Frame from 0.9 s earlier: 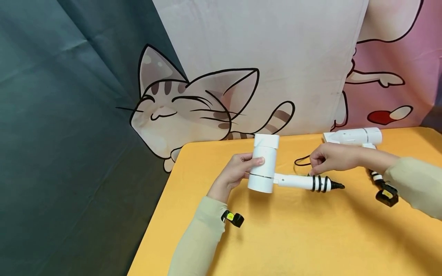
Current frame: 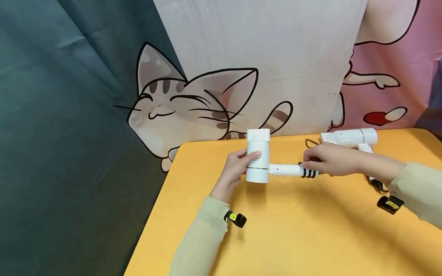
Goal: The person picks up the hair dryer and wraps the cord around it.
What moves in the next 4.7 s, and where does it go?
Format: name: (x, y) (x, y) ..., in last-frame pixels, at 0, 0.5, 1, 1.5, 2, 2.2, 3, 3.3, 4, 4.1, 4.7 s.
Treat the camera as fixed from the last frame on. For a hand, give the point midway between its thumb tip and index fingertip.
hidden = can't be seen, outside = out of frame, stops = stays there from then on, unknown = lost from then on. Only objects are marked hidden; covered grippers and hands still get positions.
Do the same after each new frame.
white hair dryer with black cord: (271, 167) (268, 159) (269, 155) (269, 154) (270, 158) (269, 163) (274, 176) (275, 176) (269, 166) (269, 165) (268, 158)
left hand: (259, 151) (255, 146) (255, 143) (254, 142) (254, 146) (254, 150) (261, 160) (263, 160) (256, 151) (256, 149) (253, 145)
right hand: (305, 169) (307, 178) (303, 181) (299, 183) (304, 179) (306, 177) (314, 172) (309, 170) (303, 170) (303, 172) (298, 185)

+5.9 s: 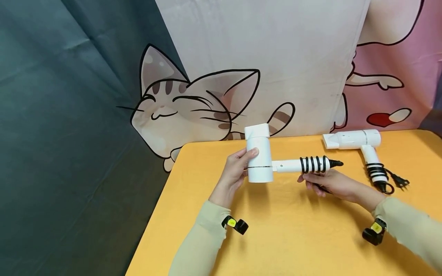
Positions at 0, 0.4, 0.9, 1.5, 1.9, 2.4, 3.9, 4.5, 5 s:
white hair dryer with black cord: (273, 163) (274, 168) (276, 174) (275, 174) (271, 167) (271, 162) (278, 167) (275, 166) (277, 181)
left hand: (257, 150) (259, 153) (263, 158) (262, 156) (257, 152) (256, 148) (262, 152) (259, 151) (266, 160)
right hand: (304, 180) (310, 178) (307, 173) (300, 169) (298, 171) (295, 181) (303, 191) (296, 188) (301, 203)

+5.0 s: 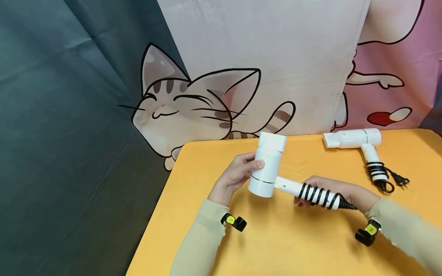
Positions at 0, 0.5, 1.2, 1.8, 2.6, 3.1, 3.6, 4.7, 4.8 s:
white hair dryer with black cord: (278, 179) (275, 177) (278, 164) (280, 162) (282, 163) (288, 157) (294, 158) (305, 137) (305, 136)
left hand: (266, 159) (262, 158) (264, 149) (265, 147) (267, 149) (272, 146) (279, 148) (268, 149) (265, 152)
right hand: (301, 201) (298, 199) (298, 186) (307, 187) (300, 171) (301, 162) (307, 158) (306, 151) (306, 150)

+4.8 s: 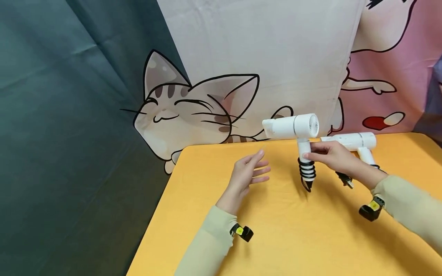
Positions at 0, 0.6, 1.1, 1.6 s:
white hair dryer with black cord: (303, 139) (295, 148) (294, 150) (296, 152)
left hand: (263, 154) (250, 173) (245, 179) (248, 179)
right hand: (304, 152) (299, 158) (297, 163) (303, 162)

